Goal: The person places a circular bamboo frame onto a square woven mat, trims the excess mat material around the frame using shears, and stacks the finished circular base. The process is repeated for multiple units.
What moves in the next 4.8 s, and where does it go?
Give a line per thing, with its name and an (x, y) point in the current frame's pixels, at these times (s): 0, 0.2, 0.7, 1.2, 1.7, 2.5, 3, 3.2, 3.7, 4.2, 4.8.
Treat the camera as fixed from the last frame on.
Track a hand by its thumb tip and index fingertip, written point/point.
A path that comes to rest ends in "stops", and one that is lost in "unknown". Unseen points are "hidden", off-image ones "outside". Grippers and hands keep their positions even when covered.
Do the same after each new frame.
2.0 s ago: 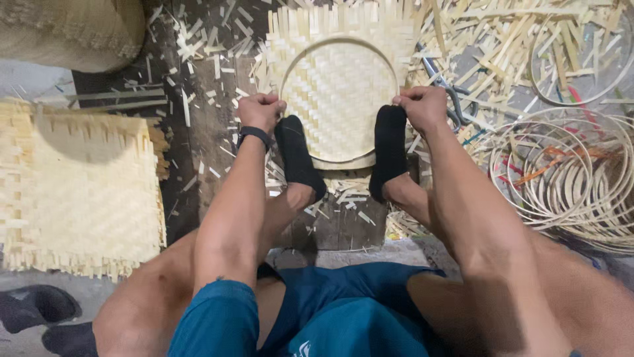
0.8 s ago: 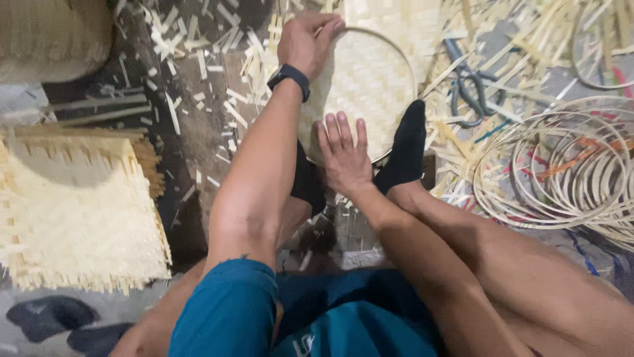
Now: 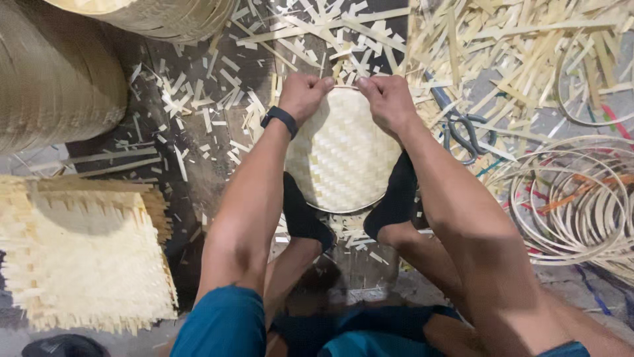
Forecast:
bamboo ring frame: (344, 150) (339, 149) (345, 145) (337, 135) (330, 136) (346, 148) (363, 141) (360, 151) (359, 147) (361, 136) (360, 140)
woven bamboo mat: (344, 150) (339, 149) (337, 153) (337, 135) (330, 136) (346, 145) (359, 141) (359, 148) (362, 143) stops
round wooden mold: hidden hidden hidden hidden hidden (346, 149) (364, 143) (360, 152) (361, 146) (363, 135) (363, 139)
metal shears: (459, 124) (459, 124) (459, 124) (459, 124) (459, 124) (459, 124) (459, 124) (459, 124) (453, 113) (465, 146) (441, 146)
left hand: (328, 81)/(317, 97) (321, 82)/(318, 82) (283, 119)/(287, 132) (252, 146)/(257, 145) (259, 136)/(265, 137) (263, 140)/(265, 137) (250, 141)/(239, 131) (261, 135)/(247, 121) (392, 142)/(325, 124) (393, 127)/(334, 103) (398, 136)/(340, 106)
right hand: (359, 84)/(366, 97) (368, 71)/(358, 75) (281, 104)/(314, 100) (460, 90)/(471, 67) (400, 158)/(411, 140) (382, 153)/(434, 111) (340, 185)/(364, 118) (338, 181)/(349, 116) (450, 147)/(474, 125) (457, 175)/(460, 160) (442, 157)/(462, 151)

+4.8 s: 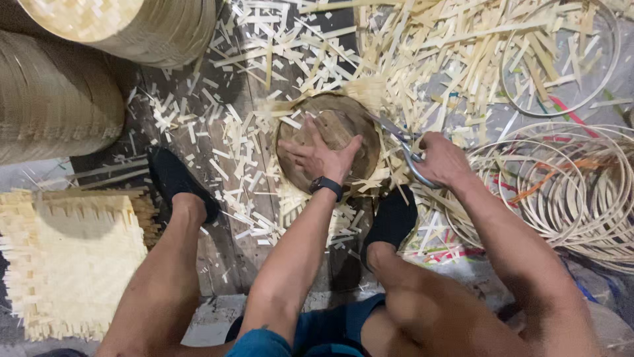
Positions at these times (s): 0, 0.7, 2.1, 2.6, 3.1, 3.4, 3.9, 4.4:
bamboo ring frame: (328, 146) (329, 150) (324, 163) (324, 161) (318, 160) (315, 159) (315, 161) (310, 159)
woven bamboo mat: (328, 146) (329, 150) (322, 161) (321, 160) (318, 158) (314, 157) (315, 159) (310, 159)
round wooden mold: (328, 144) (329, 149) (324, 163) (324, 161) (318, 160) (314, 159) (315, 160) (310, 158)
metal shears: (406, 147) (392, 125) (384, 131) (381, 128) (360, 122) (378, 122) (366, 122) (369, 127)
left hand: (360, 139)/(305, 115) (362, 157)/(319, 115) (342, 195)/(314, 129) (325, 199)/(327, 131) (347, 182)/(301, 131) (332, 192)/(322, 131) (311, 176)/(338, 151) (336, 179)/(286, 137)
right hand: (407, 156)/(427, 151) (403, 141)/(418, 131) (398, 145)/(412, 127) (400, 138)/(413, 130) (382, 138)/(396, 119) (391, 133)/(408, 126) (393, 116)/(400, 111) (380, 134)/(401, 121)

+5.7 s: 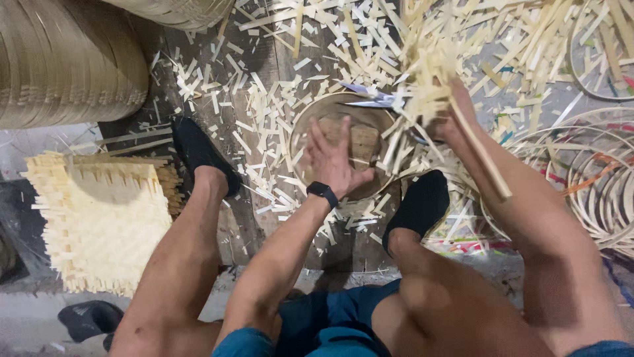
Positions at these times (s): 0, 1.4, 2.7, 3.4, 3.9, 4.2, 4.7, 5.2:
bamboo ring frame: (344, 146) (356, 148) (348, 117) (296, 102) (317, 123) (332, 126) (331, 43) outside
woven bamboo mat: (344, 146) hidden hidden (296, 102) (317, 123) (332, 126) (331, 43) outside
round wooden mold: (344, 146) (354, 149) (350, 117) (424, 148) (337, 139) stops
metal shears: (388, 102) (512, 67) stops
left hand: (375, 174)/(343, 114) (300, 129)/(297, 131) (322, 169)/(304, 124) (238, 102)/(254, 118) (251, 89)/(253, 87) (360, 128)/(344, 101) (311, 120)/(322, 108) outside
right hand: (425, 107)/(436, 99) (401, 156)/(402, 153) (369, 165)/(423, 81) (470, 161)/(430, 135) (404, 155)/(395, 154) (406, 172)/(405, 171) (411, 171)/(411, 169) (414, 170)/(415, 168)

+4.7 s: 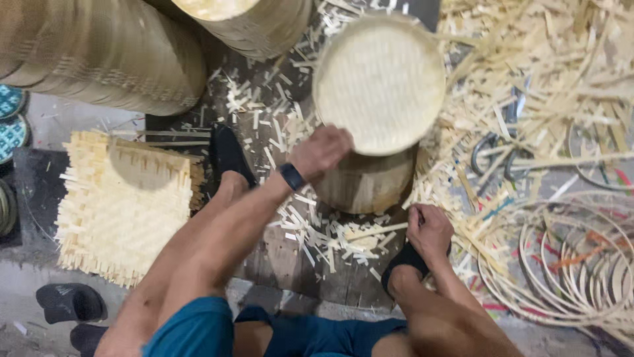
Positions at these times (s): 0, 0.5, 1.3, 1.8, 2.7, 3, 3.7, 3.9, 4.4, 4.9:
bamboo ring frame: (378, 85) outside outside stops
woven bamboo mat: (378, 85) outside outside stops
woven bamboo mat: (127, 210) (127, 210) (127, 210) (89, 204) (370, 160) (367, 164) (366, 154) (369, 159) stops
bamboo ring frame: hidden hidden hidden hidden hidden hidden (607, 252) (622, 257) (544, 149) (441, 162)
left hand: (336, 147)/(349, 138) (228, 13)/outside (220, 132)/(214, 98) (139, 209)/(138, 213) (368, 234)/(367, 198) (311, 165)/(305, 164) (292, 151)/(274, 144) (266, 130)/(244, 119) (384, 113)/(411, 108) (321, 117)/(354, 118)
right hand: (413, 209)/(414, 207) (416, 209)/(417, 207) (418, 206)/(419, 205) (417, 205)/(420, 203) (420, 170)/(428, 165) (418, 165)/(425, 156) (616, 244)/(622, 243) outside outside (393, 244)/(335, 232)

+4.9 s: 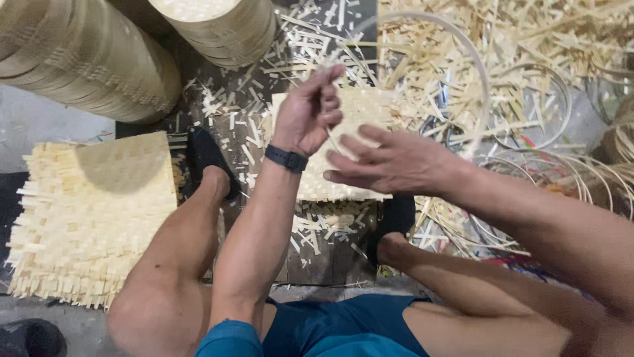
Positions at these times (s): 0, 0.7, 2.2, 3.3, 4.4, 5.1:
woven bamboo mat: (337, 145) (337, 145) (337, 145) (337, 145) (353, 140) (342, 158)
bamboo ring frame: (404, 94) (392, 187) (335, 118) (339, 152) (346, 155) (338, 159)
left hand: (318, 69)/(341, 72) (312, 89)/(327, 139) (263, 104)/(274, 108) (293, 155)/(287, 153) (342, 99)/(341, 95) (330, 107)/(327, 109)
right hand: (379, 167)/(334, 163) (333, 138)/(338, 129) (390, 112)/(396, 107) (384, 146)/(387, 142) (328, 199)/(329, 164) (346, 108)/(345, 112)

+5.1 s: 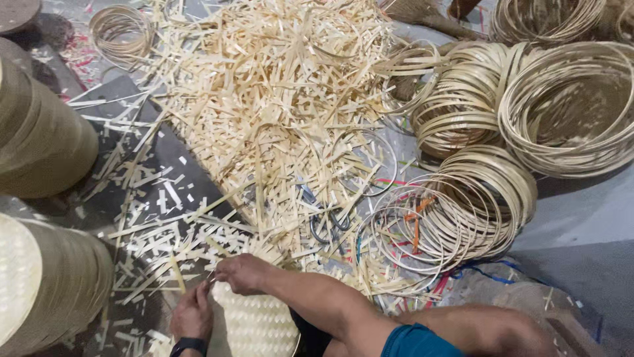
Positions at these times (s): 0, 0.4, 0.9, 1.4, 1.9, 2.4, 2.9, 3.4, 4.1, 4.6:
round wooden mold: hidden hidden hidden hidden hidden hidden hidden (242, 305) (238, 295) (257, 281)
woven bamboo mat: (253, 317) (246, 315) (244, 328) (238, 326) (241, 312) (232, 305) (224, 315) (237, 302) (233, 289) (254, 278)
bamboo ring frame: (250, 319) (245, 317) (244, 328) (237, 323) (241, 310) (232, 305) (224, 315) (242, 304) (238, 294) (257, 281)
left hand: (204, 286)/(203, 285) (205, 280)/(199, 287) (196, 290)/(195, 293) (187, 334)/(187, 340) (185, 332)/(183, 341) (175, 349)/(174, 352) (164, 343)/(177, 338) (192, 333)/(195, 335) (203, 326)/(177, 325) (264, 286)/(222, 292)
right hand: (220, 279)/(222, 279) (236, 266)/(254, 269) (223, 275)/(223, 271) (174, 326)/(212, 303) (196, 296)/(197, 265) (314, 281)/(320, 262) (269, 273)/(274, 267) (257, 291)/(270, 256) (260, 335)/(215, 295) (286, 243)/(296, 212)

